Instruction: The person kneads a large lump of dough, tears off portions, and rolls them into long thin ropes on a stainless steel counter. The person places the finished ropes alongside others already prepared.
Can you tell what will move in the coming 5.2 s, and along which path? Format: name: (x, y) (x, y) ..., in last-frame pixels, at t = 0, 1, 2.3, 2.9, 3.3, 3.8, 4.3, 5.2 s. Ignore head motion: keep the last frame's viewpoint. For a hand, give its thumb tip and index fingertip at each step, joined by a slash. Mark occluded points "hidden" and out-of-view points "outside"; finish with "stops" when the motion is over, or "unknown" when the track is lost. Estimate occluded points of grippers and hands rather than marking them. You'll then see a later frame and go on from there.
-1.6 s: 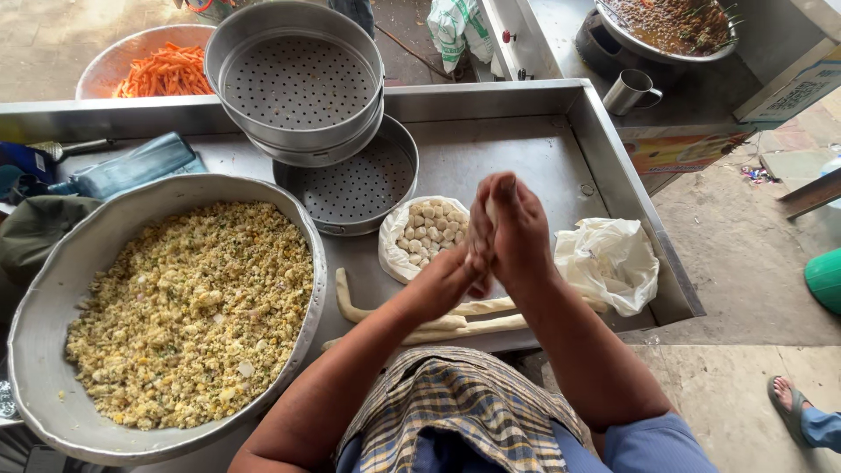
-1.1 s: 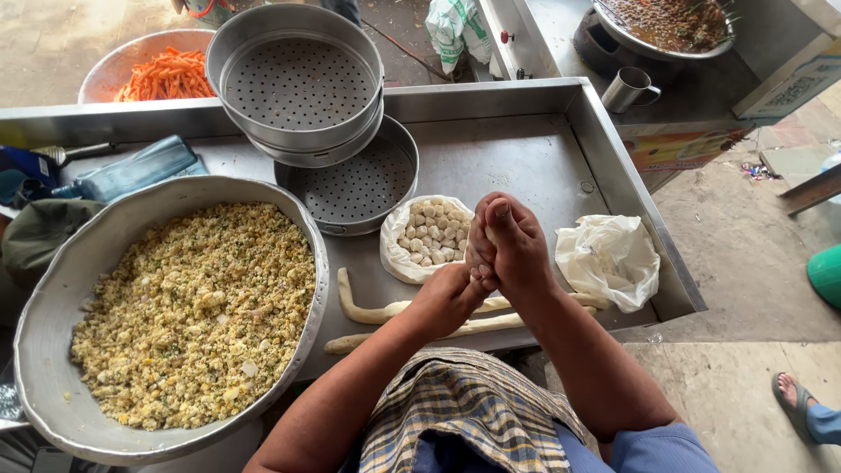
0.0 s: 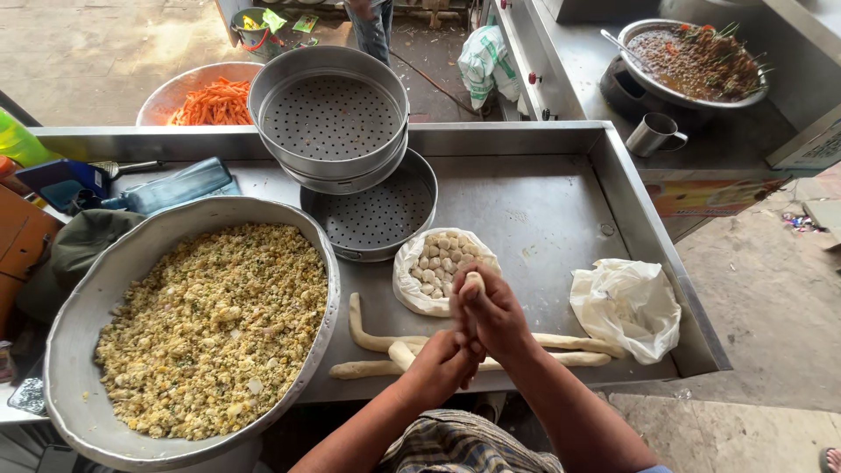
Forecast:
long dough rope: (468, 315) (456, 281) (485, 307) (481, 314) (469, 304) (473, 317) (477, 311) (468, 294)
left hand: (481, 341)/(480, 335) (441, 227)/(447, 187) (482, 341)/(486, 338) (487, 362)/(476, 354) (469, 354)/(473, 334) (475, 365)/(479, 350) (481, 363)/(467, 376) (481, 364)/(473, 352)
right hand: (471, 282)/(456, 288) (492, 302)/(474, 221) (516, 242)/(480, 254) (499, 267)/(484, 274) (467, 277)/(450, 259) (474, 283)/(461, 292) (472, 309)/(461, 316) (486, 257)/(466, 278)

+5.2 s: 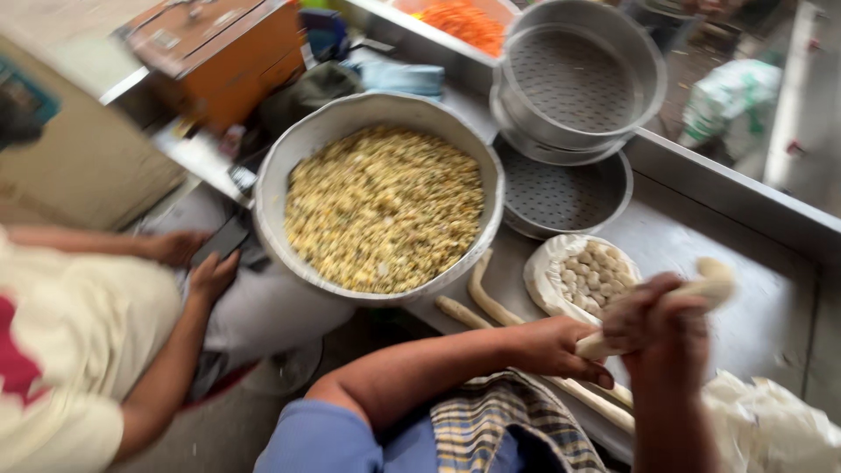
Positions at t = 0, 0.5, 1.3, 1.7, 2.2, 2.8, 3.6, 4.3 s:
long dough rope: (644, 319) (663, 292) (599, 274) (582, 273) (606, 258) (656, 277) (712, 307) (708, 320)
left hand: (606, 387)/(598, 371) (644, 354)/(610, 328) (608, 326)/(590, 308) (591, 317)/(584, 311) (588, 306)/(581, 326) (639, 311)/(623, 320) (673, 364)/(648, 360) (665, 378)/(644, 375)
right hand: (707, 298)/(659, 304) (711, 276)/(671, 273) (598, 249)/(574, 237) (570, 257)/(549, 240) (631, 238)/(593, 236) (676, 278)/(634, 266) (788, 281)/(727, 285) (774, 328)/(703, 316)

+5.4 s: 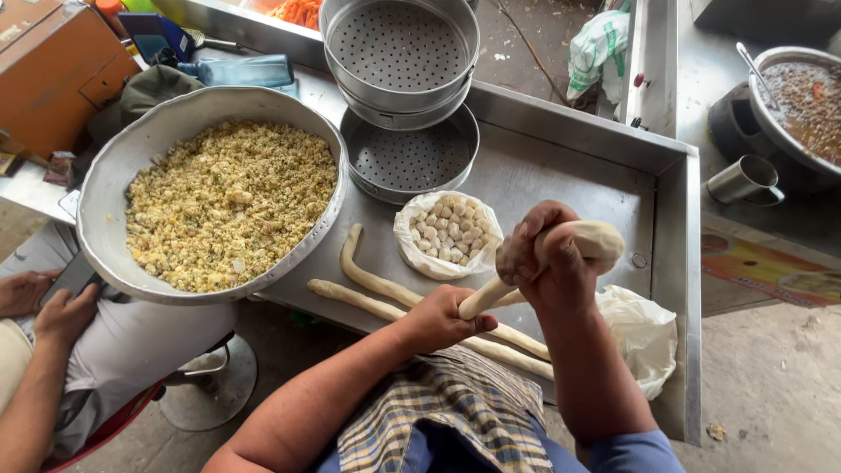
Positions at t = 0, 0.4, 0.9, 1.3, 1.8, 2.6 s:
long dough rope: (526, 269) (515, 275) (517, 297) (488, 310) (443, 253) (459, 300)
left hand: (496, 326)/(480, 327) (477, 326)/(465, 326) (463, 353)/(453, 347) (465, 219)/(528, 255) (319, 127)/(358, 112) (375, 271)/(401, 275)
right hand: (565, 246)/(528, 241) (565, 232)/(535, 229) (559, 248)/(528, 242) (465, 405)/(453, 387) (559, 390)/(540, 371) (544, 276)/(548, 261)

